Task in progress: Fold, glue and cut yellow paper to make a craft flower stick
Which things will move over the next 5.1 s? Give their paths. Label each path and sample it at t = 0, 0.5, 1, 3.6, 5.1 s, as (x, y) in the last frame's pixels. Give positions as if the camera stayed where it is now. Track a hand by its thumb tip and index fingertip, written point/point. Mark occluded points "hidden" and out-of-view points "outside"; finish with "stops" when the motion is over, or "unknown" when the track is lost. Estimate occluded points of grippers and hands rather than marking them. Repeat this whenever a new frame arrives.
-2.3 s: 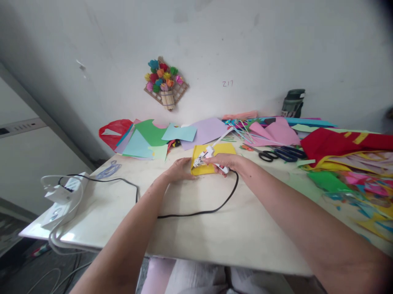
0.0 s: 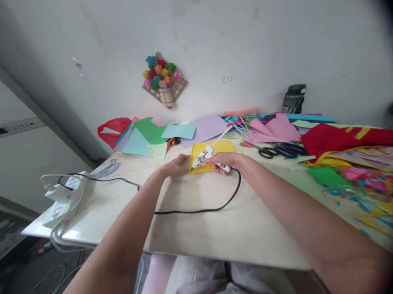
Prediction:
white hot glue gun: (206, 156) (206, 157) (206, 155) (162, 166) (162, 166)
yellow paper sheet: (212, 157) (212, 157) (211, 157) (222, 157) (222, 158)
right hand: (203, 161)/(214, 168) (203, 162)/(214, 168) (206, 157)/(213, 168) (203, 167)/(206, 156) (201, 169)/(205, 156)

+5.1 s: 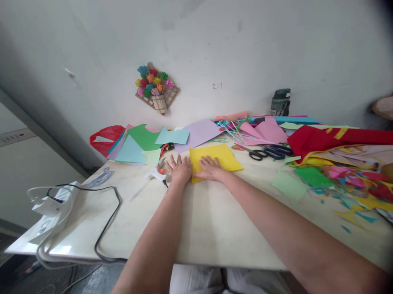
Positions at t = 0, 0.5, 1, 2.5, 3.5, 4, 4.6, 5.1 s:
left hand: (190, 164)/(186, 157) (191, 165)/(183, 156) (191, 166)/(184, 157) (193, 172)/(186, 158) (194, 174)/(189, 161) (194, 174)/(190, 162) (188, 170)/(188, 161) (190, 167)/(191, 162)
right hand: (194, 174)/(199, 160) (190, 176)/(200, 159) (191, 179)/(199, 161) (191, 181)/(198, 160) (195, 172)/(190, 165) (194, 170)/(190, 164) (195, 172)/(191, 170) (195, 170)/(193, 170)

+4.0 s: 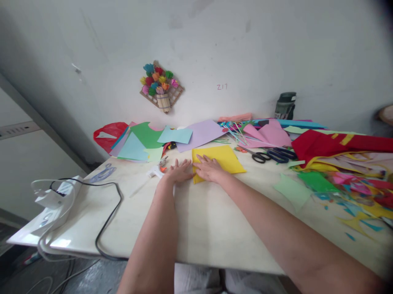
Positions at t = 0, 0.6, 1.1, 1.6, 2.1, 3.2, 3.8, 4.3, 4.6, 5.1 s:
left hand: (195, 174)/(192, 161) (190, 170)/(190, 161) (192, 167)/(193, 161) (193, 166)/(195, 161) (193, 164)/(194, 159) (193, 161)/(194, 157) (194, 159)/(194, 155) (192, 157)/(193, 152) stops

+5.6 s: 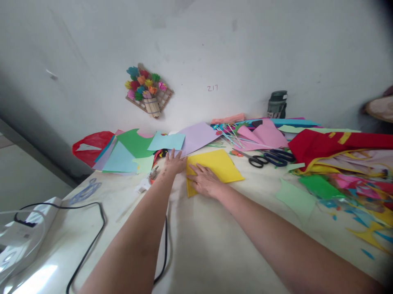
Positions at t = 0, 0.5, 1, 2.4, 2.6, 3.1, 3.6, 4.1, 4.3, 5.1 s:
left hand: (184, 162)/(186, 158) (183, 164)/(183, 156) (185, 170)/(187, 165) (184, 162)/(188, 159) (185, 164)/(186, 158) (186, 166)/(186, 160) (187, 170)/(183, 163) (188, 176)/(182, 166) (189, 178)/(180, 167) (184, 173)/(179, 164)
right hand: (190, 182)/(186, 178) (190, 182)/(187, 178) (192, 183)/(186, 177) (194, 181)/(191, 175) (193, 180)/(191, 174) (194, 180)/(191, 175) (194, 180)/(192, 175) (194, 179)/(191, 173) (194, 179)/(190, 172) (190, 177)/(188, 168)

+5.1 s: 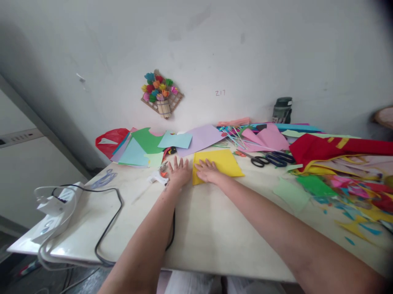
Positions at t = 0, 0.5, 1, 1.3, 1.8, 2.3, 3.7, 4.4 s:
left hand: (191, 168)/(186, 160) (195, 172)/(187, 162) (196, 177)/(191, 165) (196, 179)/(191, 167) (194, 177)/(188, 166) (194, 174)/(187, 165) (194, 182)/(192, 167) (191, 185)/(195, 175)

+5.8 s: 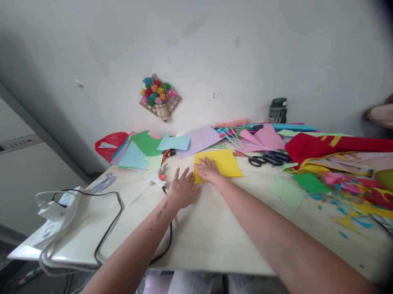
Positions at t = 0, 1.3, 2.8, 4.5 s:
left hand: (200, 186)/(198, 176) (194, 171)/(197, 168) (195, 159)/(199, 157) unknown

